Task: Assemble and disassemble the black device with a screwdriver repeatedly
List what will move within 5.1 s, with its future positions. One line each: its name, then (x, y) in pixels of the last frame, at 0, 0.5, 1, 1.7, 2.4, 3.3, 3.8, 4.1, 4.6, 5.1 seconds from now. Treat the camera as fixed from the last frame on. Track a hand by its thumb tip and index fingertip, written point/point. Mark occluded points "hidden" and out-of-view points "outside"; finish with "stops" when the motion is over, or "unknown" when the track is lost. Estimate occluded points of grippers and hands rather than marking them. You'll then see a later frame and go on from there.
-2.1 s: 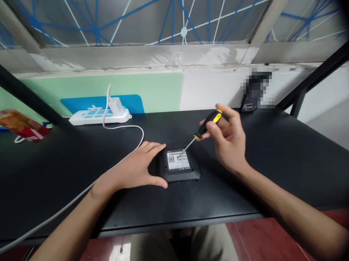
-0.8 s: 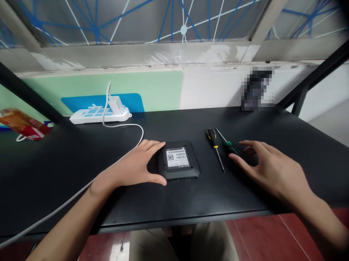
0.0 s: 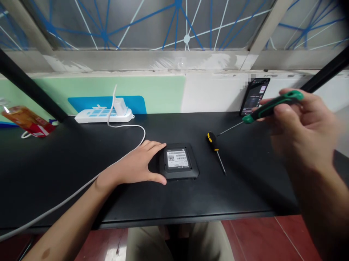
green and black screwdriver: (262, 112) (224, 136) (221, 138) (219, 145) (230, 165) (226, 131) (223, 133) (223, 133) (216, 134) (222, 144)
right hand: (269, 110)/(278, 97) (232, 129)/(239, 112) (227, 132)/(234, 117) (221, 148)/(235, 128) (242, 167)/(247, 158) (236, 125)/(237, 113) (231, 128)/(234, 116) (230, 128)/(234, 116) (220, 132)/(223, 118) (234, 142)/(236, 137)

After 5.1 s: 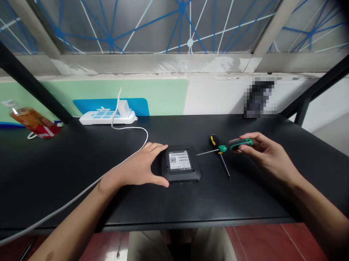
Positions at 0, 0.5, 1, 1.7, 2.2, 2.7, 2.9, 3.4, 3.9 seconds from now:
green and black screwdriver: (226, 147) (236, 142) (214, 150) (212, 150) hidden hidden hidden hidden hidden
right hand: (238, 146)/(240, 140) (238, 146)/(246, 146) (215, 159)/(212, 154) (204, 152)/(205, 148) (184, 145)/(186, 147) (181, 144)/(188, 147) (177, 141)/(189, 147) (177, 133)/(189, 152) (181, 138)/(189, 149)

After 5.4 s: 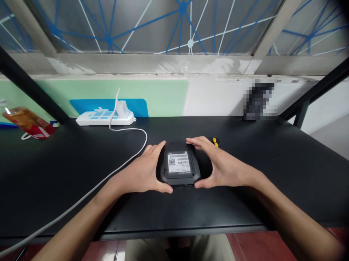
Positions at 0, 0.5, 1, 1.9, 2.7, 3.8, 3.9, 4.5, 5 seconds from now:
black device cover with white label: (179, 164) (178, 162) (177, 160) (180, 160) (187, 150) (184, 151) (184, 151) (182, 150) (186, 154)
black device base with green circuit board: hidden (179, 183) (178, 181) (181, 181) (166, 168) (148, 168) stops
left hand: (171, 191)/(169, 144) (173, 190)/(169, 142) (169, 183)/(166, 136) (172, 182)/(167, 135) (157, 186)/(163, 144) (180, 173)/(183, 135) (179, 173)/(182, 133) (175, 170)/(177, 130) (186, 177)/(191, 133)
right hand: (196, 187)/(186, 141) (194, 185)/(187, 138) (193, 184)/(186, 139) (191, 186)/(187, 132) (197, 172)/(196, 127) (194, 175)/(190, 130) (194, 174)/(190, 130) (194, 174)/(189, 127) (193, 178)/(189, 128)

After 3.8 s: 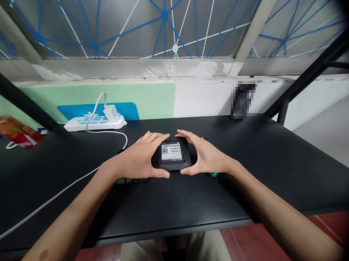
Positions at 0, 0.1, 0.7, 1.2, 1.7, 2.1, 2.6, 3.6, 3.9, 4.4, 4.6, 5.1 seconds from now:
black device cover with white label: (172, 152) (171, 152) (170, 151) (173, 155) (171, 146) (175, 148) (173, 148) (173, 147) (173, 146) (174, 147) (174, 145) (177, 142)
left hand: (167, 174)/(171, 136) (167, 174)/(169, 135) (164, 171)/(164, 132) (174, 178)/(178, 134) (177, 171)/(172, 121) (181, 174)/(172, 120) (179, 172)/(166, 115) (166, 165)/(163, 123) (166, 164)/(162, 124) (165, 163)/(162, 126) (165, 161)/(163, 126) (165, 155)/(163, 127)
right hand: (182, 175)/(178, 131) (182, 174)/(178, 131) (182, 174)/(176, 129) (180, 177)/(175, 130) (179, 177)/(183, 120) (176, 181)/(178, 124) (179, 176)/(180, 123) (180, 167)/(181, 121) (180, 167)/(181, 122) (180, 166)/(182, 121) (179, 163)/(183, 121) (180, 158)/(188, 119)

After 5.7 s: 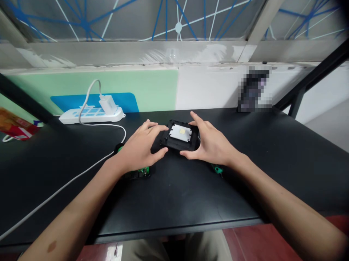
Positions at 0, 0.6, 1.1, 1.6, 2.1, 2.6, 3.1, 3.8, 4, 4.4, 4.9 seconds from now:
black and yellow screwdriver: (209, 135) (209, 135) (209, 135) (209, 135) (209, 135) (209, 135) (213, 145) (220, 120) (214, 127) (200, 130) (200, 130)
black device cover with white label: (180, 136) (180, 136) (176, 147) (174, 167) stops
left hand: (166, 149)/(169, 131) (166, 152)/(167, 142) (167, 166)/(171, 134) (166, 194)/(172, 147) (167, 194)/(170, 147) (167, 193)/(169, 146) (168, 192)/(171, 147) (169, 194)/(172, 149) (170, 195)/(173, 149) (169, 194)/(172, 151) (169, 194)/(173, 153)
right hand: (183, 152)/(192, 112) (183, 153)/(191, 113) (185, 169)/(182, 120) (187, 191)/(173, 139) (190, 149)/(186, 127) (204, 136)/(211, 137) (204, 136)/(210, 131) (224, 109)/(230, 92) (219, 123)/(231, 99) (201, 129)/(213, 104) (200, 128)/(212, 102)

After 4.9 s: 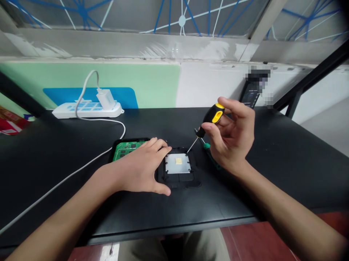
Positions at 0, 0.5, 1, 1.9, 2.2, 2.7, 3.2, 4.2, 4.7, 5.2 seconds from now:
black and yellow screwdriver: (206, 124) (208, 123) (204, 125) (201, 125) (200, 125) (198, 129) (195, 129) (195, 138) (199, 142) (202, 144)
black device cover with white label: (177, 166) (175, 159) (178, 165) (178, 165) (177, 165) (177, 165) (177, 165) (177, 166) stops
left hand: (169, 192)/(173, 150) (171, 183)/(168, 146) (171, 192)/(171, 149) stops
right hand: (204, 125)/(217, 97) (208, 122)/(225, 94) (203, 124)/(216, 97) (200, 128)/(219, 103) (204, 126)/(217, 102) (202, 122)/(210, 106) (206, 117)/(205, 107) (205, 118)/(200, 108) (196, 121)/(204, 113) (199, 121)/(201, 106)

